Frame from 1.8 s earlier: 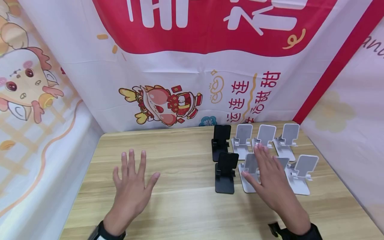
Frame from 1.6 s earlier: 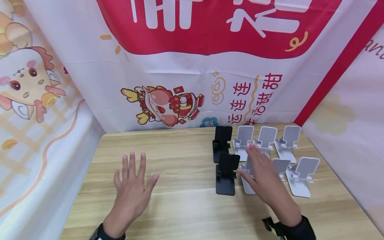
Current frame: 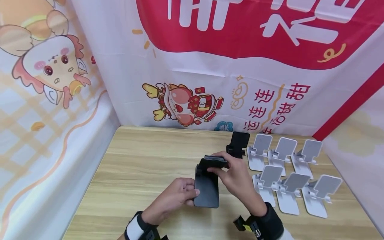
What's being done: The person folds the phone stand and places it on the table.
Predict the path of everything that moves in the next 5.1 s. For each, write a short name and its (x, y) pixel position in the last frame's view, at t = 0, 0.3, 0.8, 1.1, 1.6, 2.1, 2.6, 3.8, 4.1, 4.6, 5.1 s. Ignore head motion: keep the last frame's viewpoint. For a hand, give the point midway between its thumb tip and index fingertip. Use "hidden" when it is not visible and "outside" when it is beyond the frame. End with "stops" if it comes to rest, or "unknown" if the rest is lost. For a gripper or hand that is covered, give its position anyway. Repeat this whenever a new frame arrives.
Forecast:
black folding phone stand: (208, 181) (201, 178) (195, 167) (191, 166) (194, 172) (195, 174) (193, 174) (116, 171) (119, 165) (120, 162) (115, 168)
white folding phone stand: (267, 183) (267, 183) (267, 183) (267, 183) (267, 183) (267, 183) (267, 183) (267, 183) (261, 187) (261, 186) (208, 179)
left hand: (198, 189) (194, 184) (187, 172) (182, 171) (184, 175) (183, 176) (183, 171) (114, 181) (116, 177) (121, 168) (195, 184)
right hand: (206, 164) (206, 160) (189, 182) (192, 174) (199, 166) (200, 168) (199, 169) (259, 166) (260, 168) (261, 169) (216, 162)

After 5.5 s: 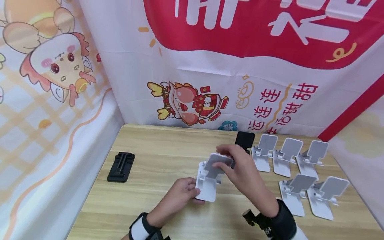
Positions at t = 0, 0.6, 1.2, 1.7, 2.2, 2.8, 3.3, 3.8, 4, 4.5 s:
white folding phone stand: (211, 177) (211, 175) (203, 173) (194, 160) (195, 165) (189, 169) (190, 167) (193, 169) (182, 167) (143, 165)
left hand: (199, 187) (198, 183) (193, 180) (186, 165) (186, 169) (183, 168) (189, 172) (191, 174) (177, 173) (142, 171)
right hand: (212, 159) (210, 160) (208, 157) (188, 178) (200, 159) (195, 165) (197, 168) (197, 170) (208, 167) (276, 168)

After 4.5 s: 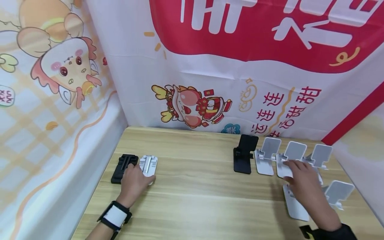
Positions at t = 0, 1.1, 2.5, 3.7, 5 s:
white folding phone stand: (295, 201) (290, 195) (221, 180) (200, 166) (202, 173)
left hand: (146, 173) (161, 173) (207, 181) (189, 165) (192, 167)
right hand: (280, 171) (289, 178) (213, 161) (197, 180) (205, 167)

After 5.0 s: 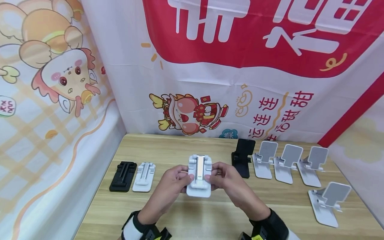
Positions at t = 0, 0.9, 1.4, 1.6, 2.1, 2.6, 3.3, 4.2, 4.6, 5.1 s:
white folding phone stand: (199, 175) (187, 173) (168, 174) (169, 174) (168, 174) (165, 180) stops
white folding phone stand: (329, 203) (329, 203) (329, 203) (325, 205) (324, 203) (312, 195) (225, 188) (220, 182) (214, 179) (205, 175)
left hand: (190, 171) (178, 179) (162, 181) (164, 184) (163, 184) (176, 172) (209, 188) (204, 184) (199, 182) (192, 176)
right hand: (203, 172) (222, 170) (302, 180) (318, 186) (326, 189) (311, 179) (225, 169) (213, 162) (212, 158) (201, 176)

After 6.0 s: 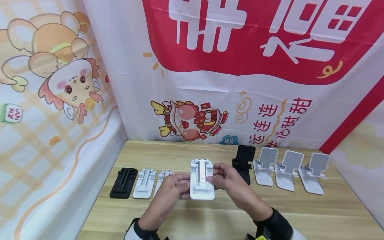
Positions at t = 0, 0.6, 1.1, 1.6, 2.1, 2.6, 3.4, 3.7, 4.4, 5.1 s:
white folding phone stand: (202, 179) (201, 182) (201, 182) (194, 179) (183, 183) (184, 188) (181, 201) stops
black folding phone stand: (243, 163) (243, 163) (243, 163) (243, 163) (240, 166) (241, 166) (196, 182) (200, 180) (203, 180) (192, 170)
left hand: (188, 179) (190, 173) (191, 175) (192, 182) (182, 188) (182, 186) (188, 181) (191, 182) (191, 180) (181, 167)
right hand: (206, 170) (205, 173) (204, 176) (199, 177) (237, 147) (242, 150) (201, 160) (198, 161) (203, 158) (189, 185)

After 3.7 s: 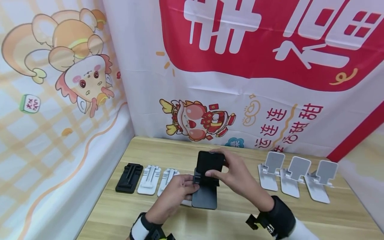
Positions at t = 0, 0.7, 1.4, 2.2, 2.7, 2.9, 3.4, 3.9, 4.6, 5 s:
black folding phone stand: (206, 180) (210, 180) (200, 169) (202, 176) (203, 176) (203, 177) (202, 172) (138, 196) (121, 207) (113, 209)
white folding phone stand: (271, 171) (271, 171) (271, 171) (271, 171) (271, 171) (271, 171) (271, 171) (271, 171) (267, 167) (261, 161)
left hand: (196, 181) (197, 179) (188, 166) (188, 169) (190, 169) (191, 167) (196, 176) (133, 199) (116, 214) (141, 179)
right hand: (205, 161) (210, 158) (195, 184) (206, 168) (207, 170) (208, 171) (204, 172) (248, 153) (271, 152) (262, 151)

